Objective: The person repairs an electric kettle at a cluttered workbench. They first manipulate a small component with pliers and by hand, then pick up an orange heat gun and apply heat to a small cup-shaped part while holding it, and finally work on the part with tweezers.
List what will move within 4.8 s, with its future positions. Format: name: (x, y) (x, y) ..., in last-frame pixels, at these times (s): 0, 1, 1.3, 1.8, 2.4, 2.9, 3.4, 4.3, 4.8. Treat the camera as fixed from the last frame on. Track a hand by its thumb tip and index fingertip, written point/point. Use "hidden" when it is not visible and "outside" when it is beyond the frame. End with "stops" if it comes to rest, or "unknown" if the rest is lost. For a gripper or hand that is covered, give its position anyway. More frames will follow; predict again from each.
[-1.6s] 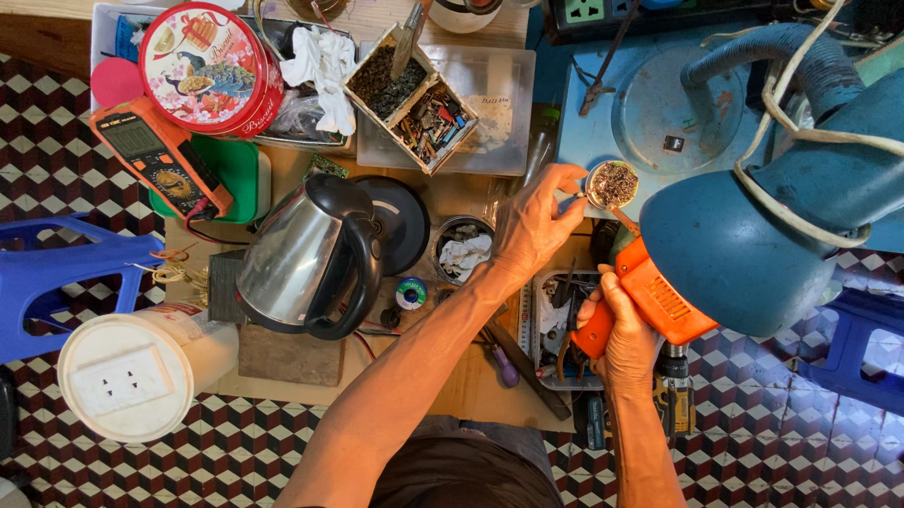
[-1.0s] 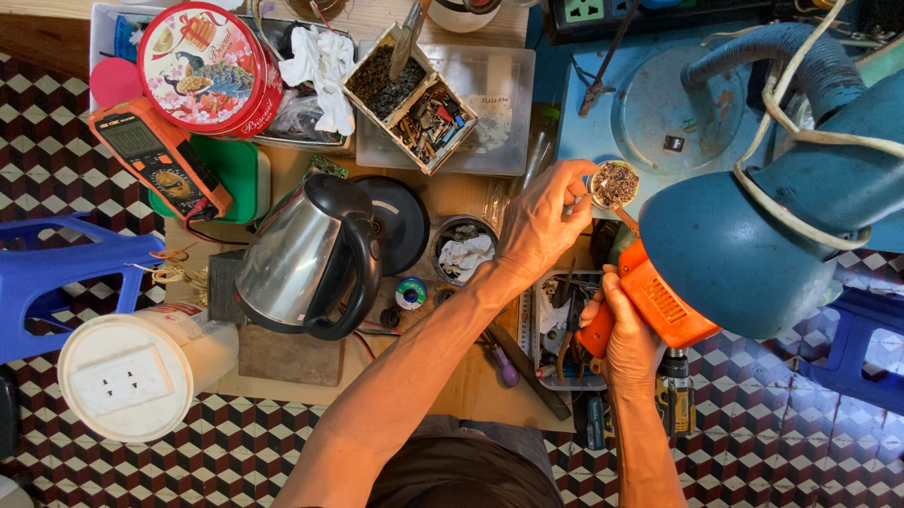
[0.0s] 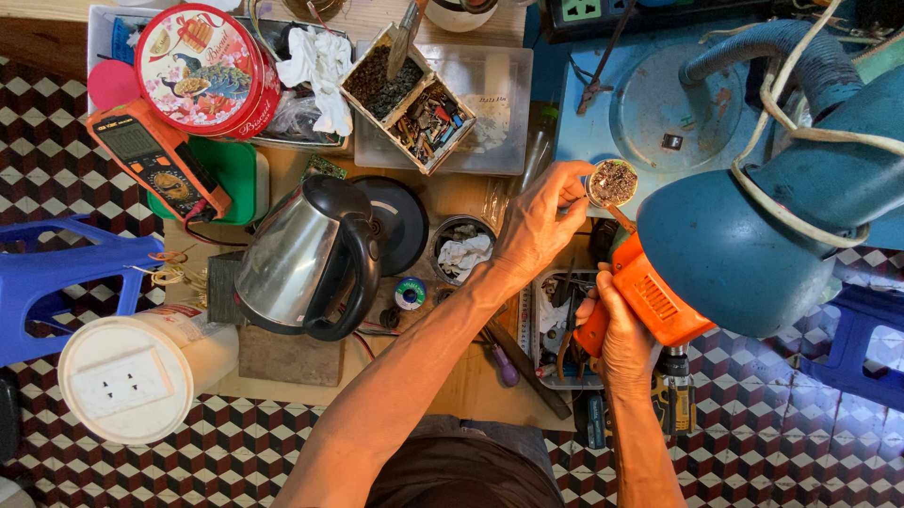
left hand: (584, 203)/(590, 170) (584, 204)/(584, 169) (584, 204)/(584, 169) (584, 203)/(584, 168) (584, 191)/(572, 163) (582, 187)/(573, 166) (581, 184)/(570, 171) (586, 188)/(575, 174) (586, 193)/(581, 173)
right hand: (604, 281)/(604, 270) (608, 279)/(606, 265) (608, 278)/(605, 265) (612, 278)/(609, 265) (612, 281)/(610, 269) (608, 277)/(606, 266) (608, 275)/(605, 262) (621, 273)/(617, 262) (613, 280)/(610, 267)

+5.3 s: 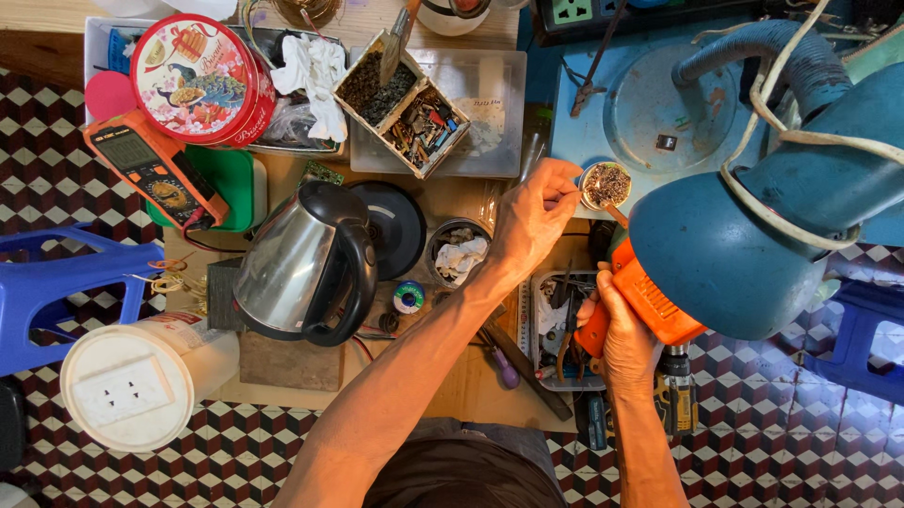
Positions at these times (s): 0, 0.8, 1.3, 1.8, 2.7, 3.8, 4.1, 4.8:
short thin black wire: (564, 196) hidden hidden hidden hidden (533, 225) stops
left hand: (579, 195)/(575, 171) (581, 199)/(579, 171) (579, 198)/(579, 170) (563, 199)/(562, 171) (552, 185)/(553, 165) (529, 246)/(525, 225) stops

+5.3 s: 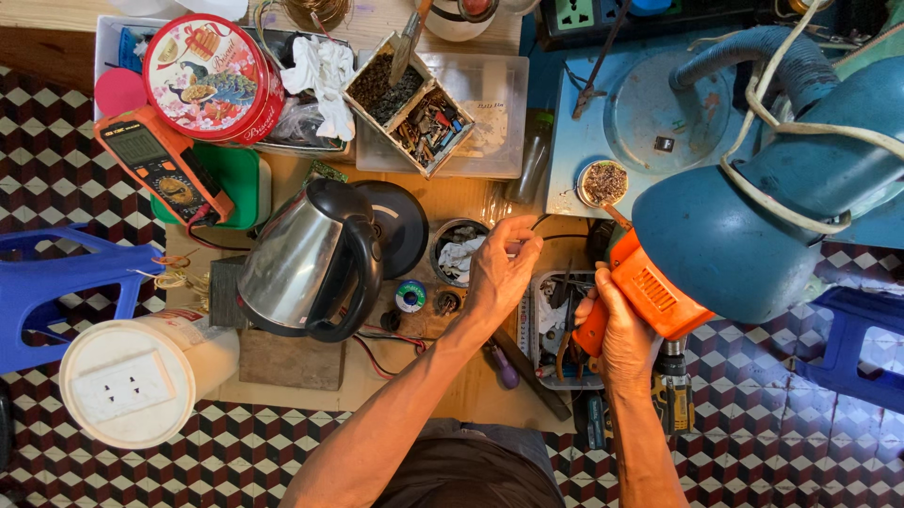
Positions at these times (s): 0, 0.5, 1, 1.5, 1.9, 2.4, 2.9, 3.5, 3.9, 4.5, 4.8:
orange soldering gun: (651, 289) (658, 297) (658, 299) (657, 298) (653, 292) (659, 292) (656, 286) (652, 281) (663, 289) (678, 314) (700, 354)
left hand: (538, 242)/(532, 222) (559, 222)/(550, 191) (551, 222)/(541, 193) (547, 228)/(538, 201) (540, 228)/(532, 201) (536, 227)/(528, 200) (533, 226)/(524, 199) (533, 225)/(527, 200) (534, 225)/(526, 200) (604, 225)/(603, 152) (616, 219)/(614, 162)
right hand: (604, 277)/(600, 266) (605, 283)/(602, 274) (603, 284)/(602, 274) (604, 281)/(603, 271) (603, 277)/(601, 266) (610, 276)/(606, 269) (608, 269)/(605, 263) (606, 269)/(606, 264) (613, 274)/(609, 271) (623, 294)/(609, 294) (641, 330)/(642, 316)

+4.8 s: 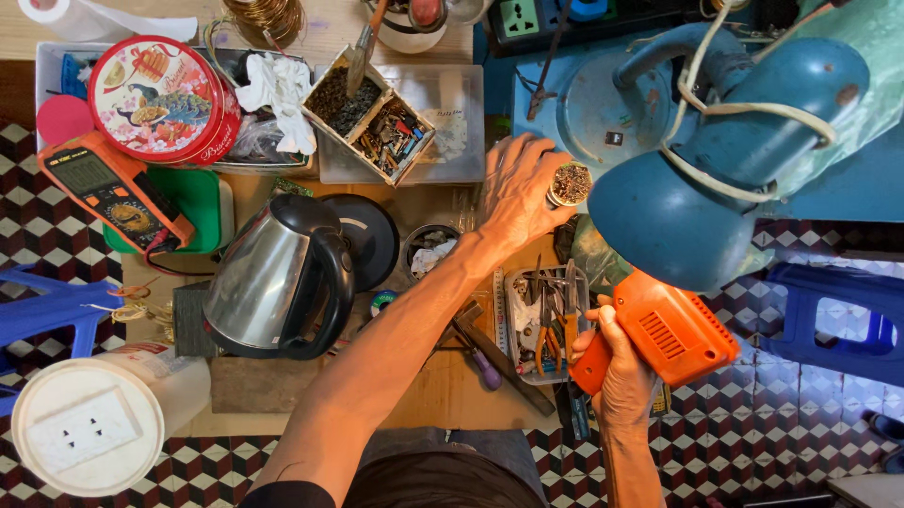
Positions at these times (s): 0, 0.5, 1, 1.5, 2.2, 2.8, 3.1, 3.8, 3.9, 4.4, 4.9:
orange soldering gun: (664, 330) (687, 398) (717, 424) (723, 439) (721, 443) (724, 444) (716, 440) (700, 409) (698, 402) (694, 371) (704, 375)
small round cup with brown filling: (571, 185) (578, 290) (609, 325) (622, 353) (619, 356) (612, 353) (613, 353) (586, 320) (582, 313) (580, 300) (583, 303)
left hand: (576, 211)/(568, 156) (582, 311)/(571, 260) (614, 347)/(595, 293) (624, 372)/(609, 318) (621, 376)/(612, 323) (616, 372)/(602, 319) (616, 373)/(604, 320) (590, 345)/(576, 290) (585, 334)/(571, 281) (591, 321)/(568, 271) (590, 326)/(571, 273)
right hand: (608, 313)/(608, 300) (618, 394)/(615, 366) (648, 432)/(642, 396) (651, 444)/(644, 412) (655, 452)/(648, 427) (653, 447)/(648, 429) (647, 448)/(641, 421) (634, 419)/(629, 397) (629, 410)/(625, 394) (627, 383)/(627, 363) (636, 386)/(631, 362)

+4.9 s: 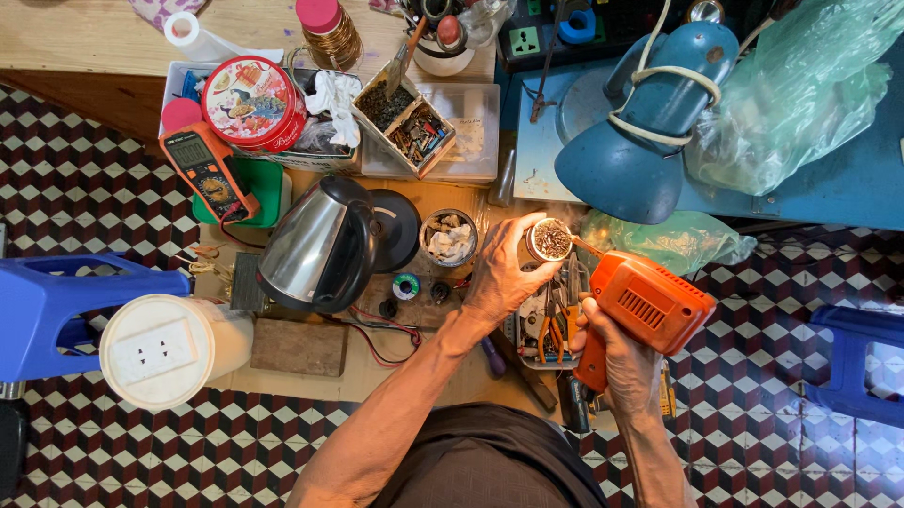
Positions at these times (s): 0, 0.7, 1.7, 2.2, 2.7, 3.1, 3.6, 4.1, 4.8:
orange soldering gun: (648, 302) (652, 322) (643, 322) stops
right hand: (590, 308)/(592, 297) (596, 330)/(594, 318) (587, 330)/(584, 319) (587, 328)/(586, 316) (590, 327)/(589, 317) (585, 326)/(583, 317) stops

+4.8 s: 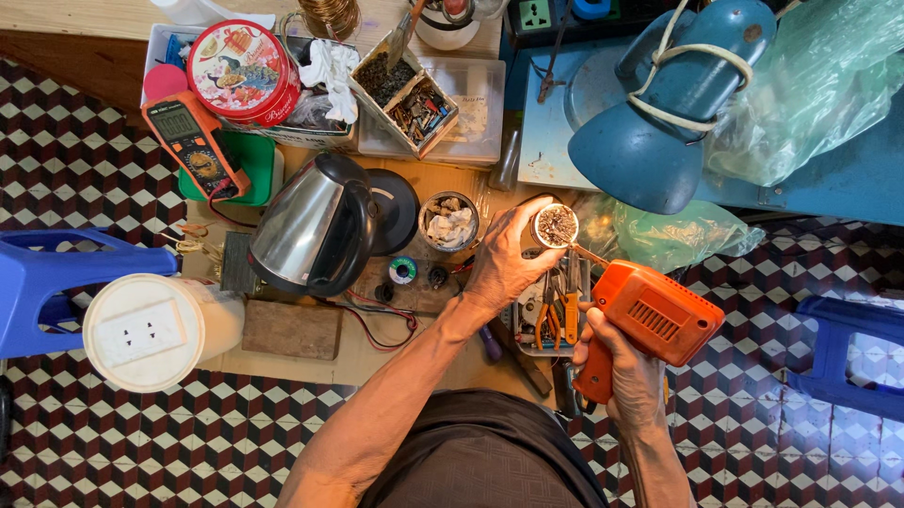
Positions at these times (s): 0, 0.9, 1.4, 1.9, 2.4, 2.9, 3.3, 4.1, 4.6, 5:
orange soldering gun: (654, 312) (652, 311) (649, 311) (652, 312) (655, 311) (659, 314) (652, 313) (651, 305) (658, 302) (664, 296)
right hand: (594, 317)/(589, 305) (592, 316)/(587, 307) (589, 316)/(586, 302) (592, 317)/(587, 307) (595, 318)/(591, 305) (597, 320)/(593, 304) (594, 320)/(589, 307) (592, 311)/(589, 300) (599, 308)/(594, 294) (603, 297)/(599, 286)

